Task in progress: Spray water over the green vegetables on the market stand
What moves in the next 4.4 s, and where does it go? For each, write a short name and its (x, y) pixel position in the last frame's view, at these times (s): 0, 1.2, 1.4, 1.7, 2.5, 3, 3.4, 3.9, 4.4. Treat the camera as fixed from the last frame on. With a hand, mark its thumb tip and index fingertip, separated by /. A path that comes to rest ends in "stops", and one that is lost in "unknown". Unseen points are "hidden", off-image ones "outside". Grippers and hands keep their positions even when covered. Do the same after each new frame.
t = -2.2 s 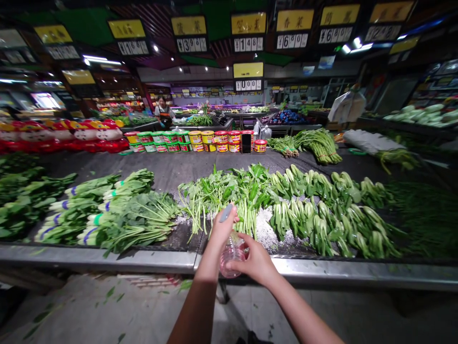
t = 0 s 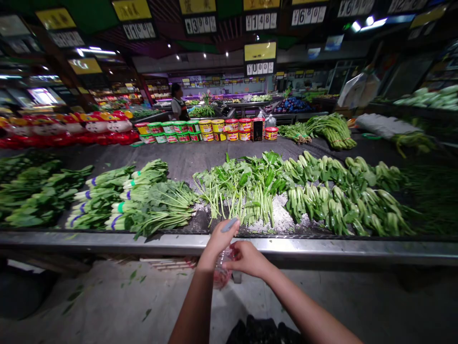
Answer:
clear pink spray bottle: (223, 265) (227, 227) (228, 226) (226, 221) (223, 220) (215, 225) (213, 228) (207, 236) (204, 242)
left hand: (239, 222)/(238, 232) (219, 187)/(224, 197) (221, 185)/(225, 197) (218, 182)/(223, 194) (214, 181)/(219, 193) (204, 186)/(211, 198) (202, 191)/(207, 200) (192, 199)/(200, 208) (187, 205)/(197, 214)
right hand: (224, 268)/(230, 260) (227, 246)/(233, 213) (226, 243)/(234, 212) (223, 238)/(232, 208) (220, 236)/(229, 207) (214, 241)/(221, 210) (212, 245)/(218, 214) (208, 251)/(211, 220) (205, 259)/(209, 227)

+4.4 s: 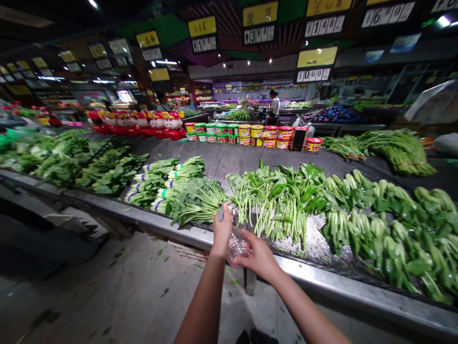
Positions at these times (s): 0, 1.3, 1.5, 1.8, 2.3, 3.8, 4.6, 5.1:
clear pink spray bottle: (237, 245) (223, 287) (226, 285) (234, 285) (244, 284) (252, 245) (272, 225) (288, 225)
left hand: (226, 204)/(232, 214) (229, 231)/(232, 247) (234, 232)/(238, 243) (242, 232)/(247, 242) (258, 233)/(259, 245) (249, 202)/(251, 213) (275, 181)/(277, 194) (293, 180)/(293, 195)
right hand: (236, 262)/(241, 230) (227, 290)/(232, 281) (231, 289)/(235, 280) (238, 284)/(240, 273) (247, 281)/(249, 271) (258, 253)/(257, 233) (268, 238)/(278, 214) (287, 237)/(294, 214)

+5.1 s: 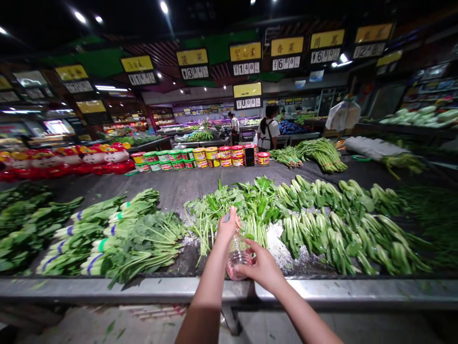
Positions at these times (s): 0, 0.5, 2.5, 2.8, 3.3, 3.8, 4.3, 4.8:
clear pink spray bottle: (238, 255) (251, 253) (267, 286) (266, 291) (271, 283) (283, 252) (293, 248) (302, 249)
left hand: (235, 207)/(240, 220) (252, 204)/(255, 215) (275, 230)/(274, 246) (281, 237)/(279, 251) (282, 229)/(283, 242) (285, 203)/(286, 214) (296, 198)/(295, 211) unknown
right hand: (237, 270)/(245, 239) (252, 266)/(258, 238) unknown

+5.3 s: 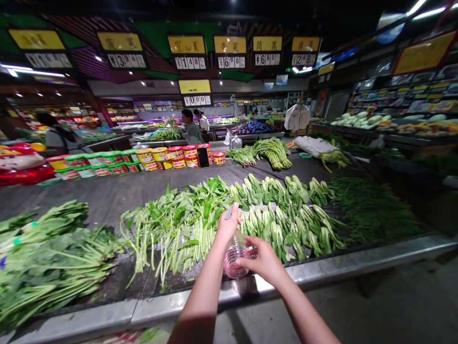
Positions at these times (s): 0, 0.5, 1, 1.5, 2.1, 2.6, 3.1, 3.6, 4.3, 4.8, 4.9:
clear pink spray bottle: (235, 254) (252, 249) (262, 247) (269, 249) (270, 258) (265, 266) (260, 272) (267, 265) (280, 251) (288, 219) (289, 219)
left hand: (238, 205)/(241, 218) (256, 202)/(257, 213) (264, 201)/(266, 213) (274, 203)/(276, 216) (279, 212)/(280, 225) (275, 217)/(277, 231) (280, 228)/(276, 243) (286, 223)/(286, 234) (290, 208)/(290, 221) unknown
right hand: (237, 262)/(243, 238) (254, 257)/(258, 235) (264, 254)/(265, 234) (269, 256)/(272, 232) (272, 264)/(271, 245) (270, 271)/(269, 262) (268, 276)/(278, 275) (275, 270)/(283, 268) (286, 252)/(284, 243) (293, 222)/(292, 208) (292, 222)/(291, 209)

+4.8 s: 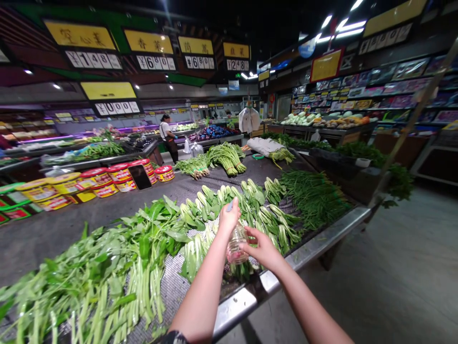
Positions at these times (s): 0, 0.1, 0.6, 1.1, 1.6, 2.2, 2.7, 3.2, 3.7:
clear pink spray bottle: (237, 243) (238, 242) (241, 242) (240, 247) (228, 273) (216, 293) (189, 341) outside outside
right hand: (241, 247)/(241, 227) (241, 246)/(240, 228) (245, 241)/(242, 231) (244, 246)/(242, 234) (236, 269)/(234, 263) (214, 299)/(220, 267) (184, 338)/(197, 317) outside outside

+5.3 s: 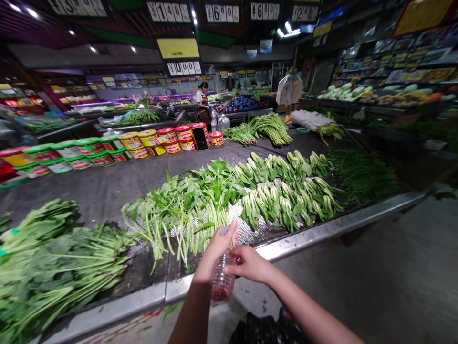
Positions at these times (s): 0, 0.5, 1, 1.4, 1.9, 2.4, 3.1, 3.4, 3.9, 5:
clear pink spray bottle: (223, 276) (229, 254) (231, 246) (228, 250) (211, 255) (200, 266) (177, 283) (173, 293) (179, 304) (206, 313)
left hand: (239, 223)/(238, 236) (223, 208)/(231, 214) (227, 198)/(233, 210) (220, 202)/(228, 210) (196, 205)/(207, 209) unknown
right hand: (225, 273)/(231, 270) (229, 257)/(232, 234) (231, 257)/(235, 232) (228, 261)/(232, 234) (210, 273)/(219, 235) (196, 282)/(206, 244) (174, 304)/(189, 257) (169, 315)/(185, 265) (183, 313)/(188, 292) (212, 316)/(226, 308)

